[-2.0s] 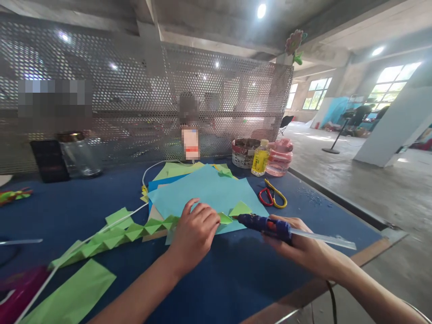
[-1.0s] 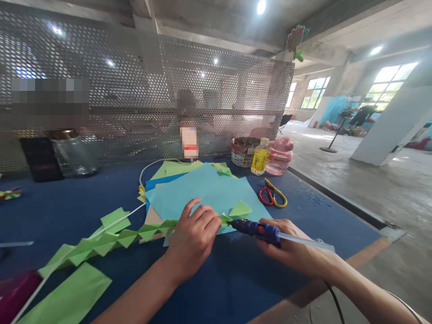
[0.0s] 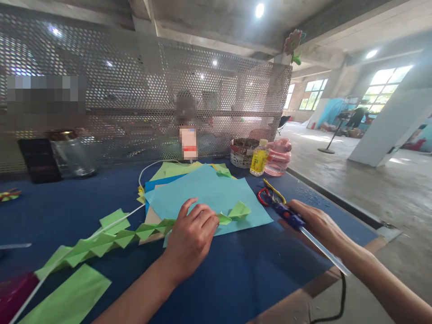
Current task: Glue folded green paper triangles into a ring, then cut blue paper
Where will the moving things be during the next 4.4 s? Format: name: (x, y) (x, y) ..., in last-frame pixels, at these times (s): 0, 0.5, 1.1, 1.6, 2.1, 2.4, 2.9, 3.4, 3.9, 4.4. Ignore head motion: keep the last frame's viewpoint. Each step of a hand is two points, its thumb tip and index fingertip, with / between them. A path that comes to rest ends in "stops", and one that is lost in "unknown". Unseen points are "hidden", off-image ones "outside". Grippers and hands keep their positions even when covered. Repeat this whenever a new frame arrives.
blue hot glue gun: (283, 212) (308, 196) (313, 208) stops
folded green paper piece: (239, 211) (239, 211) (239, 211) (235, 212) (230, 220) (228, 221) (227, 221) (228, 220) (230, 225) (229, 226)
right hand: (284, 221)/(286, 220) (306, 201)/(310, 203) (248, 215)/(240, 195) (237, 210)/(236, 212) (233, 220)/(229, 222) (232, 221)/(228, 222) (231, 222)/(228, 224) (227, 225)/(226, 223) (225, 227)/(226, 229) (222, 230)/(226, 232)

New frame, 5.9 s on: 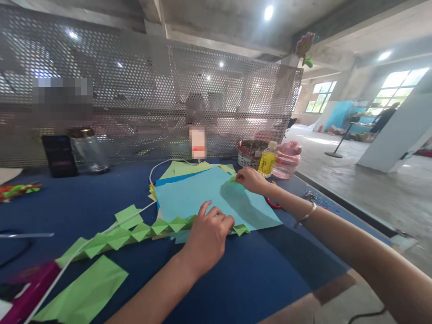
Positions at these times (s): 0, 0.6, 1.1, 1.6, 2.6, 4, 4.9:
blue hot glue gun: (312, 201) (317, 206) (321, 209) (329, 208) (294, 233) (292, 236) (321, 207)
chain of folded green paper triangles: (142, 232) (144, 237) (145, 236) (151, 234) (165, 229) (166, 227) (163, 224)
folded green paper piece: (235, 178) (250, 206) stops
left hand: (226, 226)/(231, 231) (231, 233)/(238, 226) (242, 233)/(239, 228) (239, 226)/(241, 224) (243, 225)/(244, 234) (240, 224)/(246, 231) (239, 221)/(242, 228)
right hand: (235, 181)/(235, 176) (295, 200)/(288, 199) (323, 217)/(320, 207) (313, 216)/(309, 216) (287, 246)/(279, 239) (287, 247)/(283, 242) (317, 219)/(322, 212)

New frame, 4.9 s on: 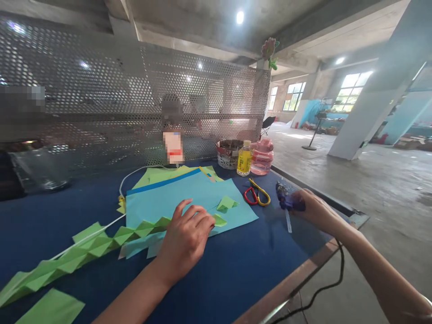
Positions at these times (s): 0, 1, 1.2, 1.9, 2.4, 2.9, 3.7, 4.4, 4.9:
blue hot glue gun: (289, 197) (301, 202) stops
chain of folded green paper triangles: (120, 238) (106, 241) (105, 243) (113, 234) (116, 238) (116, 237) (115, 237) (116, 238) (116, 232)
folded green paper piece: (227, 204) (224, 203) (223, 204) (219, 210) (218, 213) (217, 216) (219, 214) (220, 219) (219, 221)
left hand: (210, 221)/(213, 228) (206, 220)/(210, 229) (208, 220)/(211, 228) (204, 212)/(207, 219) (208, 215)/(208, 220) (207, 215)/(208, 221) (207, 216)/(209, 225) (212, 219)/(215, 221) (208, 220)/(212, 227)
right hand: (287, 208)/(291, 201) (227, 204)/(224, 196) (229, 204)/(227, 203) (223, 209)/(225, 212) (223, 214)/(223, 216) (223, 216)/(222, 218) (218, 220)/(218, 216) (216, 223)/(217, 225) (215, 225)/(214, 225)

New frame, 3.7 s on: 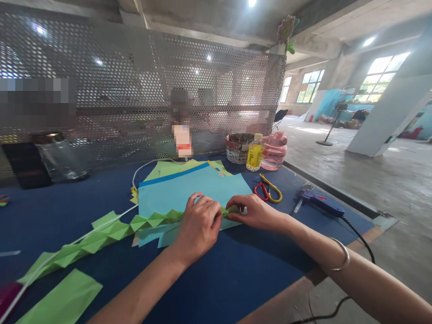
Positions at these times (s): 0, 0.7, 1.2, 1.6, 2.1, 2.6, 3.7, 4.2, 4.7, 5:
chain of folded green paper triangles: (128, 228) (129, 228) (129, 223) (130, 222) (130, 219) (130, 219) (133, 218) stops
right hand: (228, 216)/(228, 212) (226, 219)/(227, 221) (225, 221)/(224, 221) (228, 222)/(225, 224) (218, 228)/(218, 212) (222, 220)/(216, 208) (232, 199)/(228, 200) (222, 217)/(220, 207) (223, 217)/(223, 217) (225, 218)/(224, 221)

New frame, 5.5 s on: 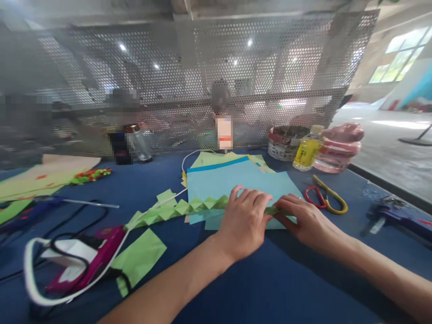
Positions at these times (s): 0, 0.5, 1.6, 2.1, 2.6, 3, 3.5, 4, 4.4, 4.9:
chain of folded green paper triangles: (189, 207) (226, 202) (235, 185) (224, 190) (225, 191) (227, 191) (230, 189) (226, 198) (230, 200) (235, 247)
left hand: (269, 213)/(274, 203) (181, 210)/(188, 195) (209, 210)/(208, 190) (172, 223)/(192, 209) (162, 242)/(204, 235) (164, 256)/(202, 262) (188, 227)/(198, 229) (174, 215)/(193, 191) (164, 201)/(187, 188) (191, 195)/(202, 208)
right hand: (276, 213)/(274, 216) (280, 207)/(280, 210) (273, 208)/(259, 192) (267, 205)/(257, 204) (276, 210)/(254, 208) (279, 211)/(254, 210) (272, 204)/(266, 209) (281, 208)/(270, 199) (294, 199)/(284, 200) (292, 209)/(282, 217)

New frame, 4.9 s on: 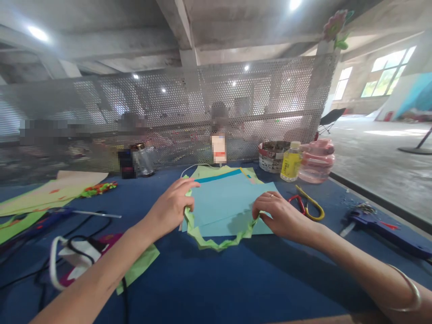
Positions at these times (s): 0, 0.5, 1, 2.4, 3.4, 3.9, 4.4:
chain of folded green paper triangles: (215, 246) (219, 265) (214, 264) (200, 260) (197, 246) (197, 252) (199, 256)
left hand: (181, 202)/(190, 214) (207, 207)/(230, 207) (208, 205)/(205, 191) (184, 219)/(177, 209) (208, 196)/(220, 192) (215, 207)/(227, 207) (214, 208)/(228, 209)
right hand: (265, 213)/(256, 220) (262, 229)/(251, 237) (259, 229)/(250, 237) (259, 229)/(247, 237) (244, 237)/(232, 241) (236, 243)/(230, 237) (243, 212)/(237, 203)

